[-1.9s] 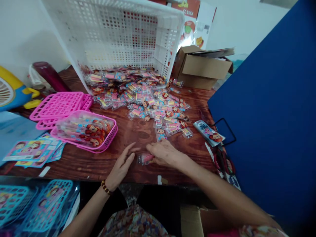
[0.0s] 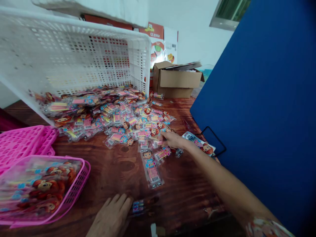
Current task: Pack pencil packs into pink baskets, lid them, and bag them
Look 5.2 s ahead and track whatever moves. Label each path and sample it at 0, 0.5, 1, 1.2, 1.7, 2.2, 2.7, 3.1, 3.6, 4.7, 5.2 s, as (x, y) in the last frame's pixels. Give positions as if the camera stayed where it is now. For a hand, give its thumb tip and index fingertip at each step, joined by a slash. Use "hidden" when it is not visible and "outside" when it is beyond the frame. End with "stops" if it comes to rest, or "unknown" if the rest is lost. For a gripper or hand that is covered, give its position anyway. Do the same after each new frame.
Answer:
stack of pencil packs: (139, 207) (139, 207) (139, 207) (139, 207) (139, 207) (139, 207) (139, 207) (139, 207) (139, 207) (122, 216) (118, 210)
small bunch of pencil packs: (163, 153) (163, 153) (163, 153) (163, 153) (163, 153) (164, 154) (165, 151) (171, 159) (171, 157) (118, 198) hidden
single pencil pack with cartoon boy: hidden hidden (158, 137) (158, 137) (158, 137) (158, 137) (158, 137) (162, 144) (184, 158) (179, 161) (179, 161)
right hand: (161, 144)/(160, 140) (148, 139)/(146, 134) (153, 130)/(150, 124) (153, 131)/(151, 125) (154, 131)/(154, 125) (169, 155)/(163, 149) (170, 155)/(168, 150) (174, 162)/(168, 155) (168, 151)/(167, 144) (115, 217)/(113, 205) (127, 223)/(118, 205)

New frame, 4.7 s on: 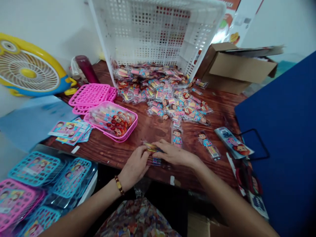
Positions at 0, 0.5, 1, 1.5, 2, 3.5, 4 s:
pink plastic basket: (112, 121) (112, 121) (112, 121) (114, 125) (149, 147) (157, 151) (157, 150)
stack of pencil packs: (155, 160) (151, 156) (157, 151) (159, 149) (184, 135) (156, 143) (157, 144)
left hand: (147, 162)/(153, 154) (150, 161)/(149, 143) (128, 157)/(118, 141) (83, 121)/(86, 116) (130, 170)/(128, 153) (150, 155)/(150, 140) (159, 158)/(153, 139)
right hand: (154, 155)/(151, 150) (157, 165)/(152, 152) (161, 157)/(156, 148) (156, 153)/(159, 144) (177, 137)/(184, 128) (166, 133)/(161, 126) (162, 136)/(155, 128)

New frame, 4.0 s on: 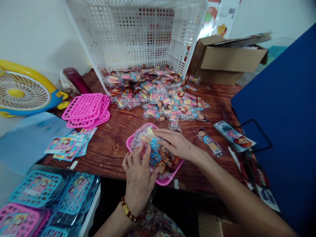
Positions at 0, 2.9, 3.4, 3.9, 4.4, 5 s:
pink perforated lid: hidden outside (157, 166) (156, 154) stops
left hand: (159, 165)/(150, 146) (156, 176)/(140, 148) (114, 156)/(117, 142) (132, 140)/(131, 130) (134, 139)/(133, 131) (132, 143)/(132, 133)
right hand: (159, 141)/(151, 134) outside (148, 121)/(151, 130) (152, 121)/(152, 120) (153, 123)/(151, 124) (151, 124)/(148, 125)

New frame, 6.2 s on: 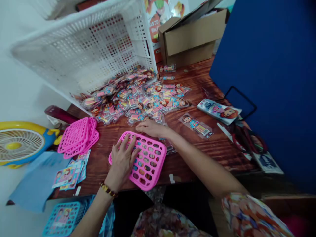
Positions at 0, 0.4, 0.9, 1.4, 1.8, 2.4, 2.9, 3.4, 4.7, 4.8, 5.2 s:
pink plastic basket: (140, 162) (141, 164) (143, 165) (146, 164) (147, 164) (144, 160) (144, 158) (143, 152) (143, 148) (142, 148) (142, 145)
pink perforated lid: (138, 159) (140, 160) (144, 160) (146, 160) (148, 159) (145, 156) (144, 156) (142, 148) (139, 146) (139, 146) (139, 142)
left hand: (136, 150)/(139, 139) (137, 152)/(138, 138) (141, 154)/(140, 138) (140, 154)/(140, 138) (141, 154)/(142, 138) (145, 152)/(143, 136) (144, 154)/(142, 137) (146, 143)/(139, 130) (143, 162)/(135, 138) (143, 161)/(135, 138) (145, 165)/(137, 137)
right hand: (137, 129)/(135, 132) (159, 138)/(151, 136) (159, 145)/(152, 144) (159, 146)/(154, 141) (160, 147)/(156, 142) (161, 142)/(156, 139) (160, 140)/(151, 139) (155, 133)/(149, 134) (160, 159)/(149, 153) stops

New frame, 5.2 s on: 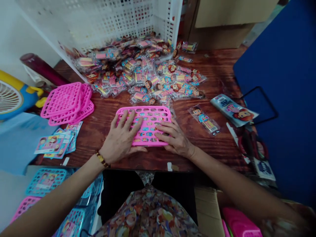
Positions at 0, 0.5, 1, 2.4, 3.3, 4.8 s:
pink plastic basket: (144, 129) (141, 130) (141, 136) (145, 135) (145, 143) (144, 146)
pink perforated lid: (144, 126) (141, 127) (141, 133) (143, 136) (143, 142) (142, 145)
left hand: (146, 151)/(143, 120) (146, 123)/(141, 115) (142, 138)/(147, 116) (140, 143)/(143, 118) (132, 156)/(141, 128) (136, 152)/(147, 133)
right hand: (163, 149)/(154, 137) (159, 146)/(151, 137) (143, 169)/(140, 153) (163, 142)/(161, 136) (154, 126)/(146, 120) (151, 129)/(150, 123)

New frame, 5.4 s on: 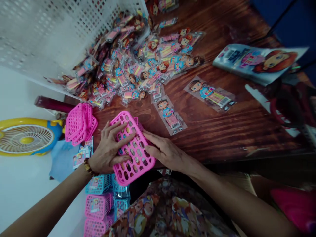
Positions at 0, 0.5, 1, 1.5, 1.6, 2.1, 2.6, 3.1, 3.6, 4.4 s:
pink plastic basket: (132, 149) (131, 147) (133, 145) (134, 144) (134, 144) (133, 144) (133, 139) (128, 144) (129, 137) (128, 131)
pink perforated lid: (130, 147) (130, 145) (131, 144) (132, 144) (132, 143) (132, 144) (132, 135) (127, 140) (127, 133) (126, 127)
left hand: (131, 157)/(135, 134) (133, 151)/(134, 128) (133, 151)/(134, 128) (132, 151)/(133, 128) (132, 150)/(134, 128) (133, 150)/(134, 127) (138, 135)/(130, 116) (137, 136)/(129, 119) (130, 151)/(121, 126) (128, 143)/(119, 127)
right hand: (146, 145)/(136, 131) (153, 141)/(146, 132) (149, 139)/(134, 115) (146, 139)/(139, 110) (146, 139)/(137, 113) (138, 125)/(131, 124) (135, 114)/(130, 115) (135, 163)/(129, 135) (144, 154)/(131, 140) (147, 145)/(134, 144)

